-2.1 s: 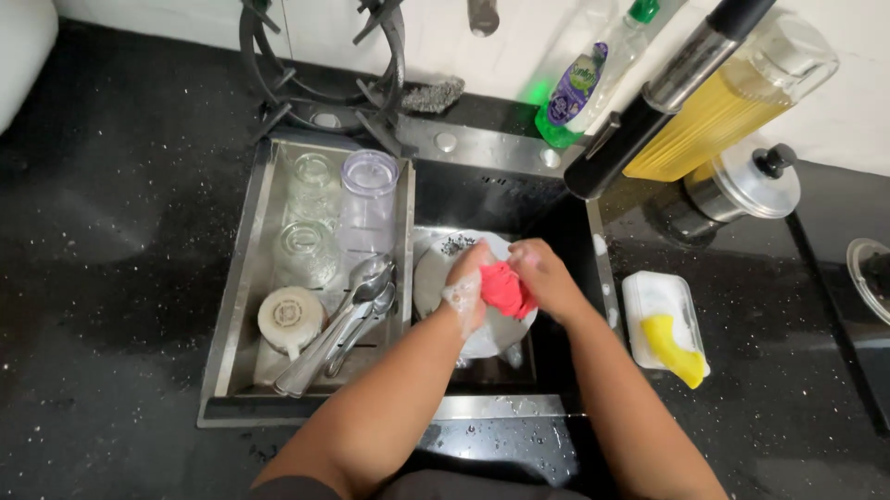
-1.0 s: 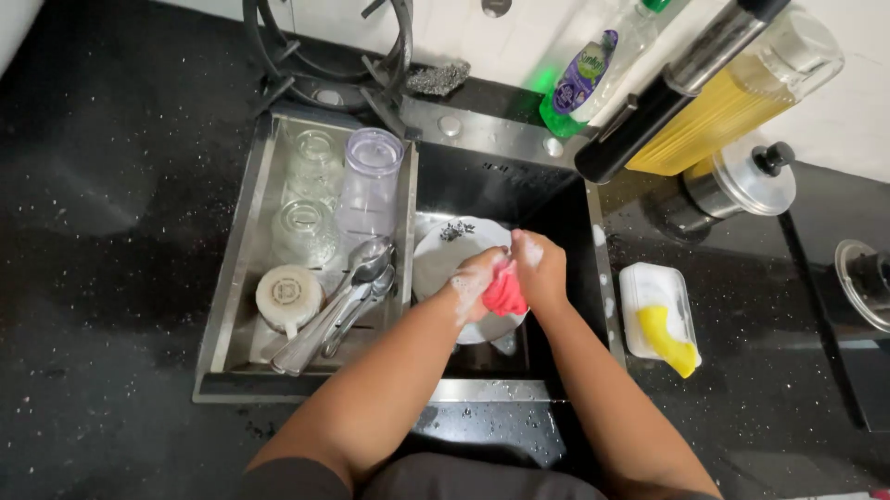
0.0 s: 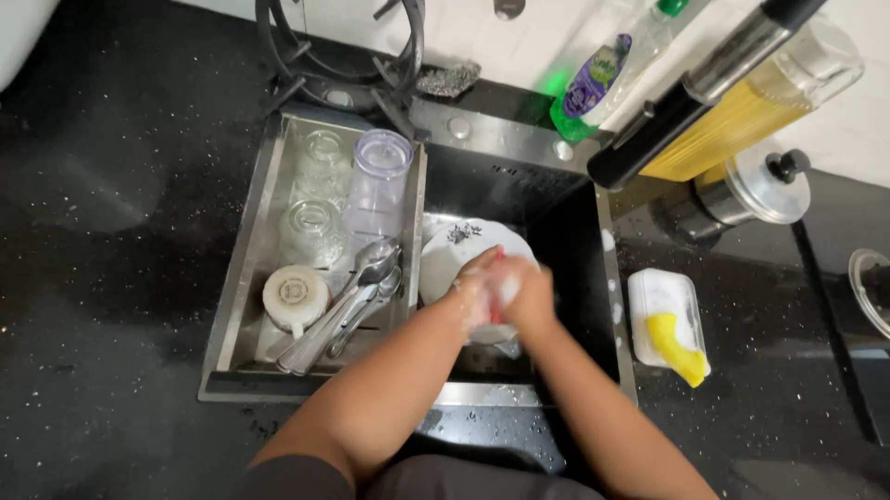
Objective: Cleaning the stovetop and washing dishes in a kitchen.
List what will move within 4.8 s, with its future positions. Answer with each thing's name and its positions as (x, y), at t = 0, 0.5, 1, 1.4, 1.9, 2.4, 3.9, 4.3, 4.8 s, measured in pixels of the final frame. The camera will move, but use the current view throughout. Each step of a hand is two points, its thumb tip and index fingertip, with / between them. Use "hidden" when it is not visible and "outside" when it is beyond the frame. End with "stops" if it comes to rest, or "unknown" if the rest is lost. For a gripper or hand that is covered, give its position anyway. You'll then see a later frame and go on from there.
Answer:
red cloth: (496, 285) (506, 284) (524, 252) (505, 279) (485, 288) (521, 257) (502, 284) (494, 294) (508, 281)
left hand: (498, 245)/(520, 260) (506, 245)/(516, 254) (488, 233)/(524, 254) (503, 249)/(524, 253) (496, 248)/(511, 269) (493, 241)/(492, 242) (502, 257)/(508, 248) (492, 244)/(511, 262) (491, 242)/(500, 254)
right hand: (505, 265)/(503, 260) (524, 242)/(518, 249) (531, 250)/(543, 224) (509, 248)/(508, 251) (477, 284)/(484, 283) (542, 268)/(542, 222) (481, 305)/(486, 274) (477, 294)/(484, 290) (502, 257)/(514, 267)

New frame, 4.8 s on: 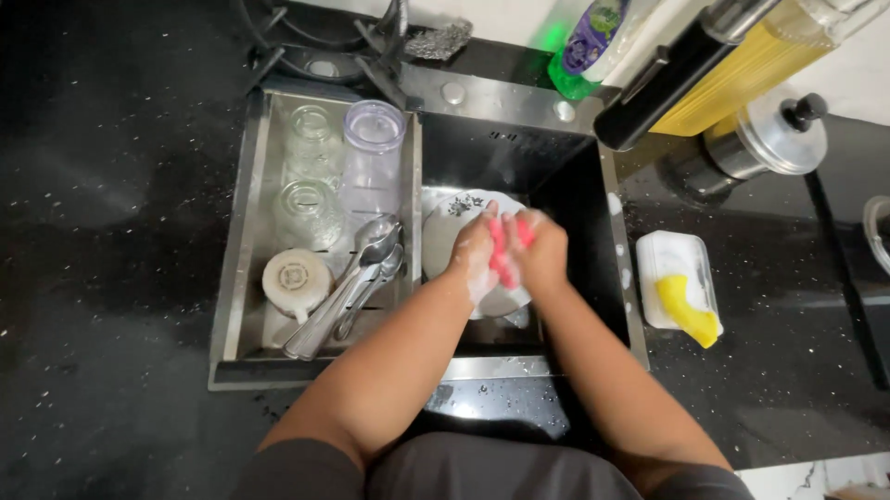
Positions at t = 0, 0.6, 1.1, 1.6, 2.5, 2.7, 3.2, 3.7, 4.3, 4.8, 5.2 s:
red cloth: (506, 247) (495, 255) (507, 257) (509, 239) (529, 224) (492, 256) (487, 254) (536, 223) (552, 197) (491, 230) (490, 238)
left hand: (487, 208)/(498, 220) (478, 211)/(497, 218) (485, 207)/(508, 226) (490, 205)/(509, 214) (505, 215)/(523, 214) (497, 215)/(514, 229) (484, 207)/(504, 223) (468, 193)/(484, 191) (501, 209)/(512, 197) (485, 191)/(497, 199) (493, 196)/(508, 203)
right hand: (499, 223)/(511, 233) (491, 279)/(496, 254) (500, 247)/(503, 243) (503, 254)/(503, 234) (529, 196)/(544, 190) (477, 255)/(484, 231) (474, 250)/(482, 237) (592, 194)/(591, 183) (594, 174)/(579, 171) (503, 196)/(504, 198) (499, 191)/(498, 196)

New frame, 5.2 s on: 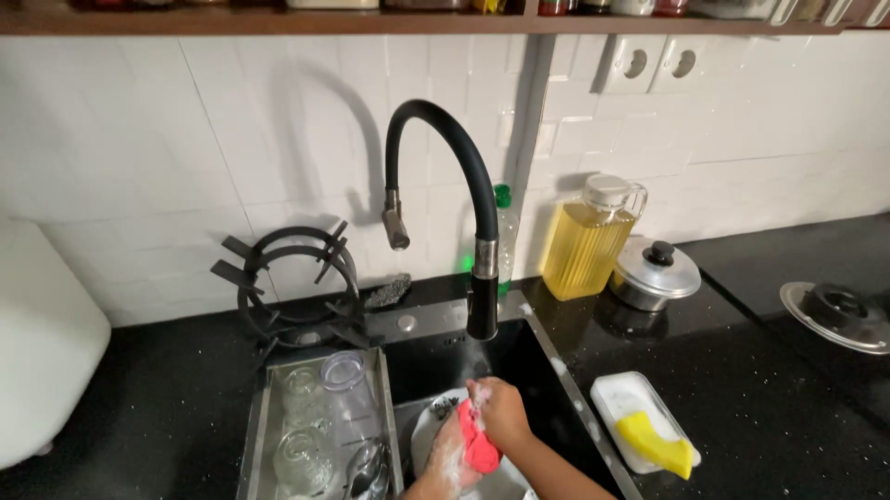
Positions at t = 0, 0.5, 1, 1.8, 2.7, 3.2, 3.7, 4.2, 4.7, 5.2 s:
red cloth: (477, 437) (481, 402) (477, 452) (465, 436) (481, 438) (464, 432) (487, 458) (470, 462) (471, 450) (488, 417)
left hand: (466, 399)/(480, 401) (445, 392)/(451, 386) (457, 414)/(476, 418) (459, 420)/(470, 419) (452, 396)/(469, 399) unknown
right hand: (467, 394)/(470, 397) (491, 392)/(486, 370) (454, 410)/(464, 414) (467, 425)/(457, 426) (472, 417)/(463, 420) (453, 422)/(463, 418) (462, 408)/(469, 409) (454, 460)/(456, 456) (443, 458)/(444, 456) (484, 374)/(484, 368)

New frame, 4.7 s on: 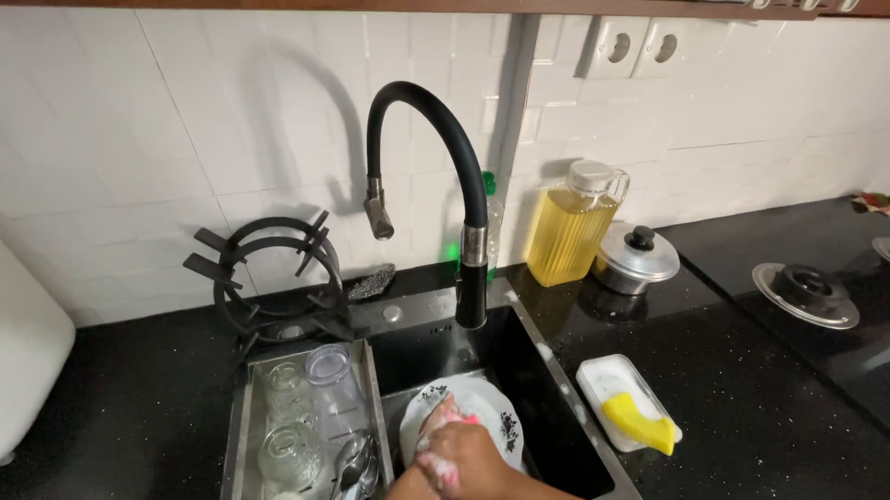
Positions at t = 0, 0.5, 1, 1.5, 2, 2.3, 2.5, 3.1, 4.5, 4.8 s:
red cloth: (456, 442) (473, 408) (446, 436) (458, 419) (462, 410) (478, 395) (464, 408) (444, 447) (462, 451) (488, 441)
left hand: (459, 439)/(475, 443) (446, 397)/(477, 404) (445, 397)/(470, 397) (429, 393)/(458, 396) (441, 386)/(473, 383) (435, 384)/(469, 384) (446, 396)/(472, 393) (449, 390)/(460, 396) (450, 417)/(464, 426) (460, 404)/(488, 406)
right hand: (429, 452)/(429, 450) (468, 366)/(468, 360) (422, 449)/(428, 449) (459, 419)/(456, 397) (472, 371)/(465, 369) (488, 357)/(495, 357) (448, 405)/(445, 398) (430, 441)/(431, 432) (448, 429)/(459, 439) (479, 385)/(488, 405)

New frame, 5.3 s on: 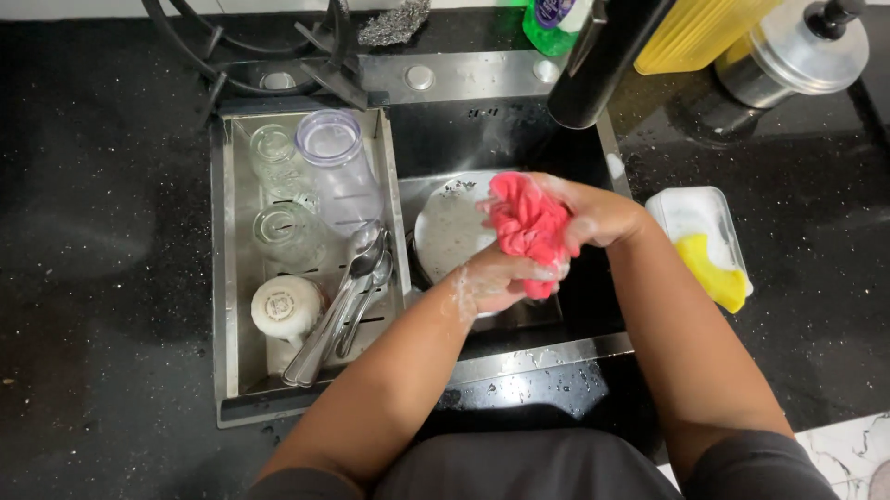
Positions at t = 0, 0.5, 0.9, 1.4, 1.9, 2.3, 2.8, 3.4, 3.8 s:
red cloth: (530, 229) (550, 258) (527, 248) (518, 222) (509, 196) (502, 175) stops
left hand: (548, 270)/(559, 246) (550, 287)/(585, 267) (558, 261)/(550, 253) (539, 229)/(535, 230) (537, 246)/(532, 224) (530, 204)/(511, 179) (528, 201)/(509, 167) (509, 185)/(510, 166) (512, 181)/(518, 170)
right hand: (556, 250)/(492, 193) (556, 245)/(552, 229) (475, 203)/(512, 224) (453, 185)/(486, 207) (475, 177)/(495, 193) (530, 139)/(527, 131) outside outside outside

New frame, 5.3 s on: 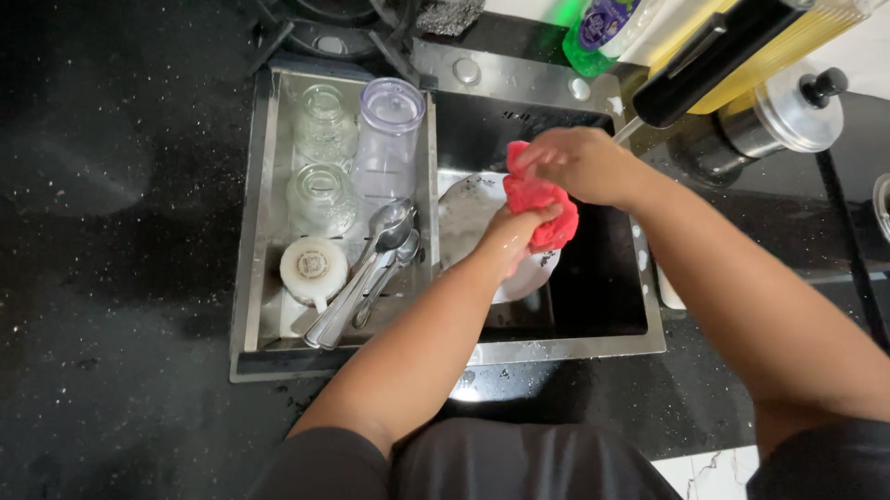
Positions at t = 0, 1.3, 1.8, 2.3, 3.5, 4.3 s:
red cloth: (540, 206) (518, 203) (498, 199) (509, 183) (482, 206) (531, 141)
left hand: (556, 208)/(553, 197) (512, 167)/(537, 175) (483, 174)/(514, 173) (474, 179)/(474, 156) (481, 183)/(498, 182) (476, 175)/(487, 164)
right hand: (538, 172)/(524, 162) (508, 160)/(523, 172) (472, 230)/(474, 216) (520, 182)/(538, 157) (458, 223)/(469, 217) (564, 110)/(562, 102)

